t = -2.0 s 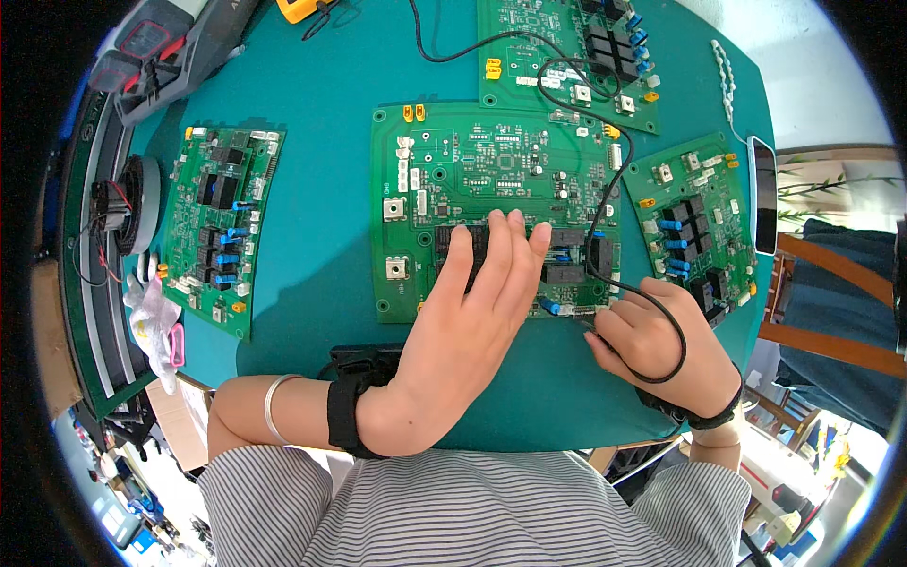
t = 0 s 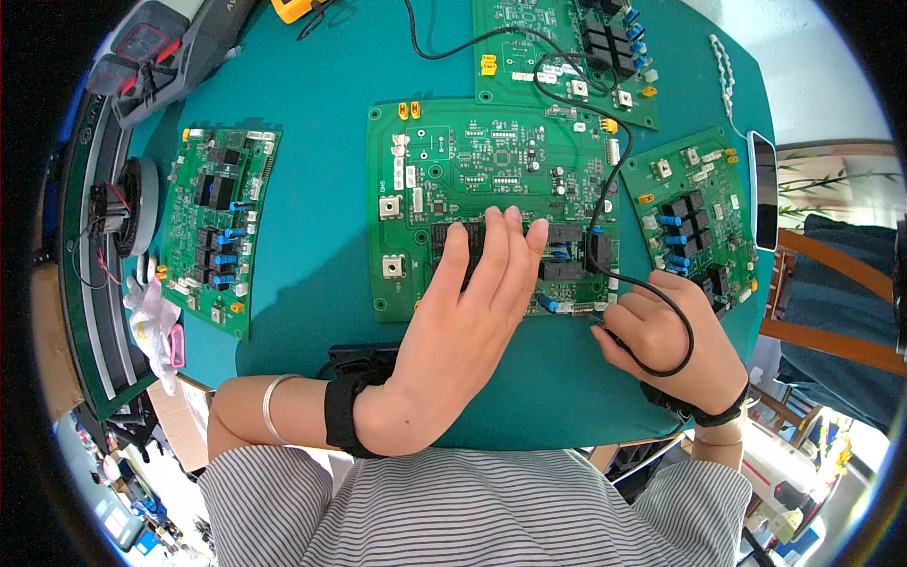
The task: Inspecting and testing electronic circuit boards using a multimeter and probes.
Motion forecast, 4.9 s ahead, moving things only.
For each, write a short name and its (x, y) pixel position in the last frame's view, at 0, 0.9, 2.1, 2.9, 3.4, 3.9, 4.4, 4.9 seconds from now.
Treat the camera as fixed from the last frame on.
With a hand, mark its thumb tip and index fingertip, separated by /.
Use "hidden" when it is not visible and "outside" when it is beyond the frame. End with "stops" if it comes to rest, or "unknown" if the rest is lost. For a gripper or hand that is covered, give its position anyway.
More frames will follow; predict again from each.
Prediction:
test probe with black cable: (608, 332) (607, 338) (619, 323) (625, 324) (617, 323) (623, 325) (624, 318) (603, 277)
right hand: (597, 331)/(623, 331) (595, 338)/(619, 336) (607, 323)/(634, 321) (614, 326)/(639, 322) (605, 326)/(632, 320) (611, 326)/(635, 323) (610, 321)/(631, 314) (586, 288)/(607, 270)

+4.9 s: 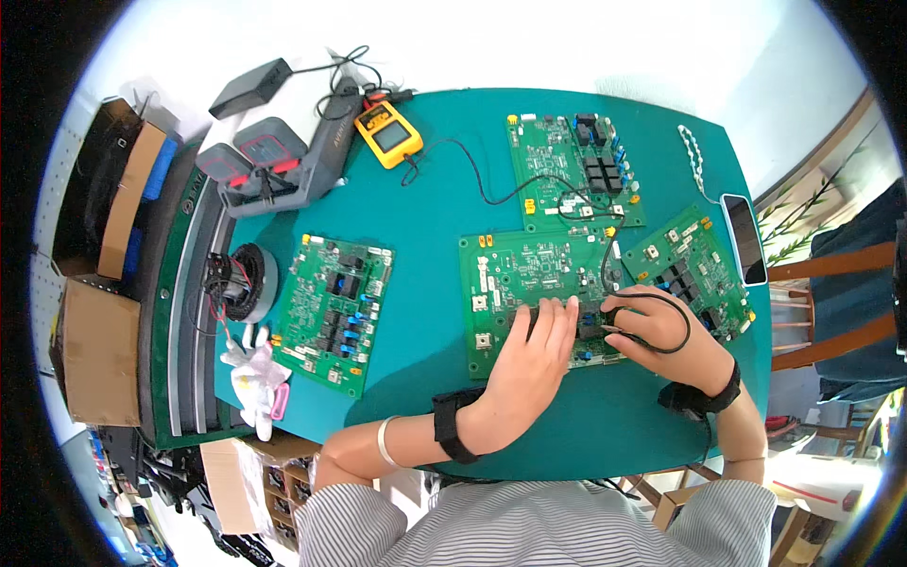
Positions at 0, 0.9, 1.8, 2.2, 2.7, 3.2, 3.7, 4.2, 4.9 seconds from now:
large green circuit board: (544, 301) (534, 348) (528, 348) (547, 345) (559, 324) (557, 313) stops
test probe with black cable: (619, 333) (588, 294) (577, 295) (653, 263) (654, 278) (589, 294) (516, 349) (527, 326) (483, 359)
left hand: (555, 359)/(568, 297) (501, 423)/(540, 370) (576, 413)/(541, 381) (563, 425)/(548, 384) (541, 397)/(551, 348) (535, 312)/(532, 291) (504, 279)/(518, 282) (523, 313)/(524, 298) (477, 357)/(466, 366)
right hand: (609, 343)/(621, 328) (575, 299)/(563, 287) (554, 307)/(572, 303) (631, 267)/(642, 269) (634, 275)/(646, 277) (577, 302)/(610, 294) (504, 367)/(511, 356) (502, 333)/(512, 330) (502, 361)/(507, 346)

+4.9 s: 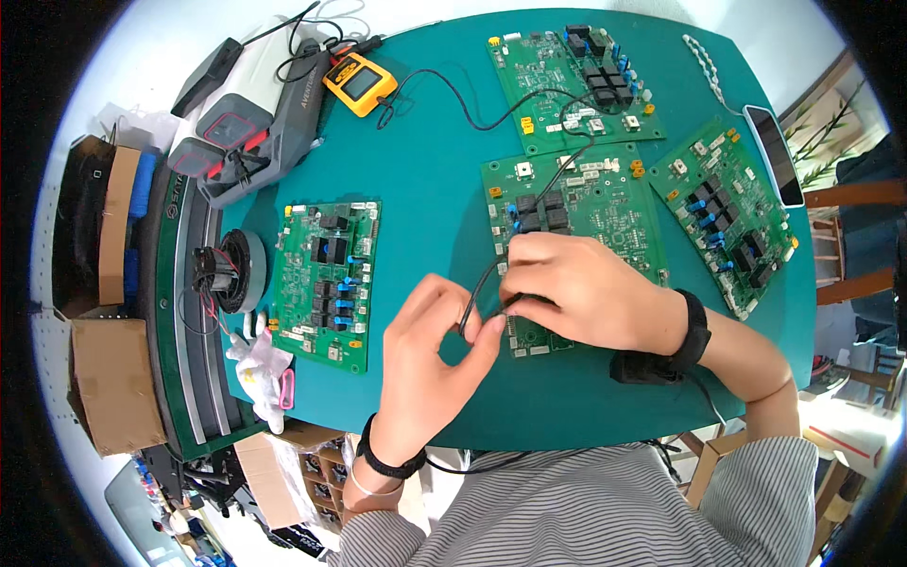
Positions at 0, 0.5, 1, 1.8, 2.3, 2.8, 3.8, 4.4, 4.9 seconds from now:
test probe with black cable: (492, 315) (476, 315) (469, 335) (471, 343) (479, 333) (477, 325) (483, 336) (485, 355) (498, 370)
left hand: (484, 313)/(471, 325) (493, 302)/(484, 307) (470, 326)/(465, 334) (461, 347)/(471, 334) (471, 325)/(477, 323) (475, 322)/(485, 319) (474, 353)/(485, 315) (477, 359)/(487, 333) (522, 368)/(512, 347)
right hand: (515, 314)/(519, 295) (511, 306)/(515, 288) (515, 268)/(521, 251) (560, 348)/(518, 259) (558, 345)/(516, 254) (555, 345)/(515, 255) (552, 344)/(516, 257) (548, 345)/(514, 258) (544, 343)/(513, 259)

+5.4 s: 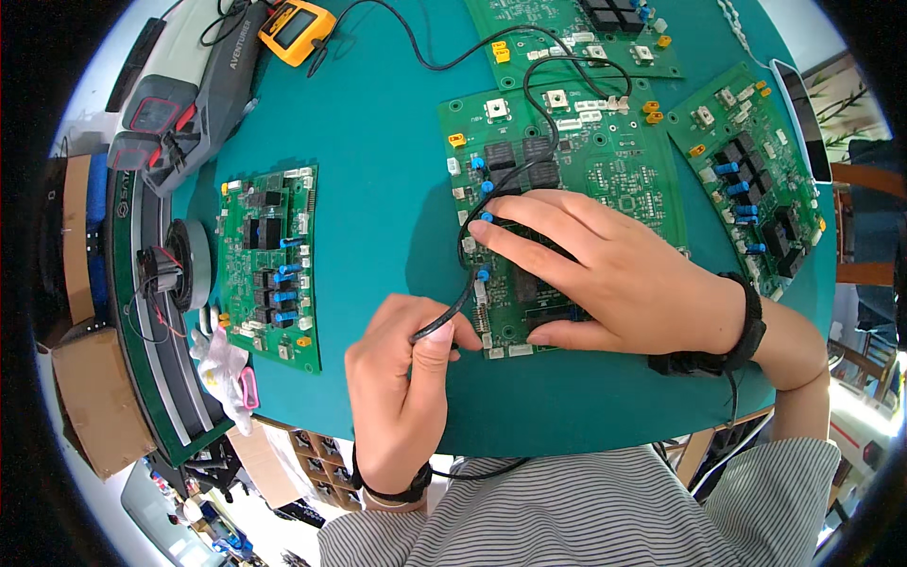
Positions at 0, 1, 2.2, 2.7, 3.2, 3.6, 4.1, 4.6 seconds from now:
test probe with black cable: (439, 344) (441, 350) (457, 350) (465, 354) stops
left hand: (435, 302)/(461, 341) (436, 305)/(464, 343) (473, 324)/(474, 333) (497, 340)/(479, 341) (504, 350)/(488, 348) (493, 339)/(485, 359) (506, 350)/(487, 350) (509, 355)/(490, 358)

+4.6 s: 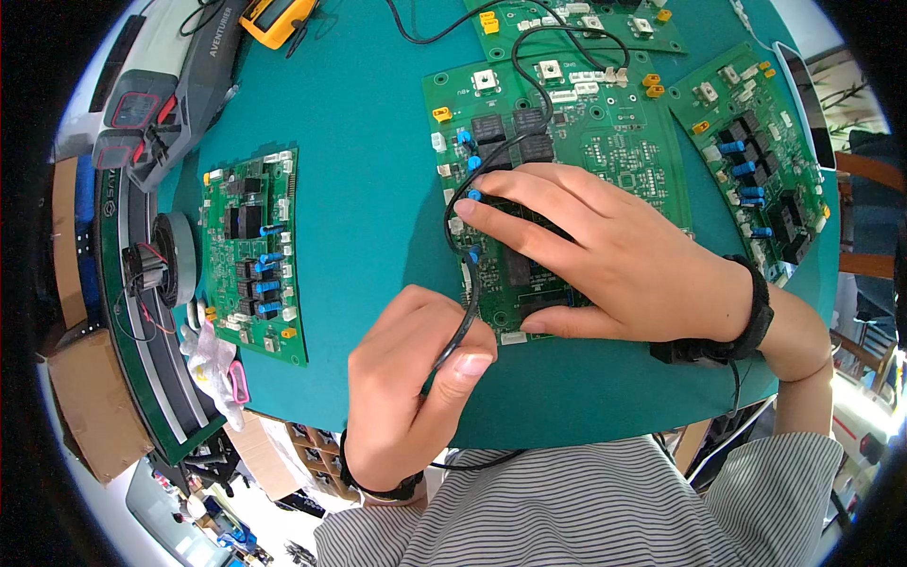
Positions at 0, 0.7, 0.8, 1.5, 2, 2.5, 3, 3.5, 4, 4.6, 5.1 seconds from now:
test probe with black cable: (453, 352) (466, 351) (464, 351) (495, 342) (498, 344) (500, 341) (510, 341) (519, 352) (497, 329) (492, 329) (485, 317)
left hand: (499, 346)/(479, 348) (506, 353)/(494, 348) (509, 349)/(491, 341) (503, 350)/(503, 333) (503, 347)/(501, 333) (494, 351)/(496, 332) (501, 347)/(506, 331) (529, 364)/(517, 350) (491, 330)/(497, 310) (487, 336)/(486, 318) (488, 320)/(484, 306)

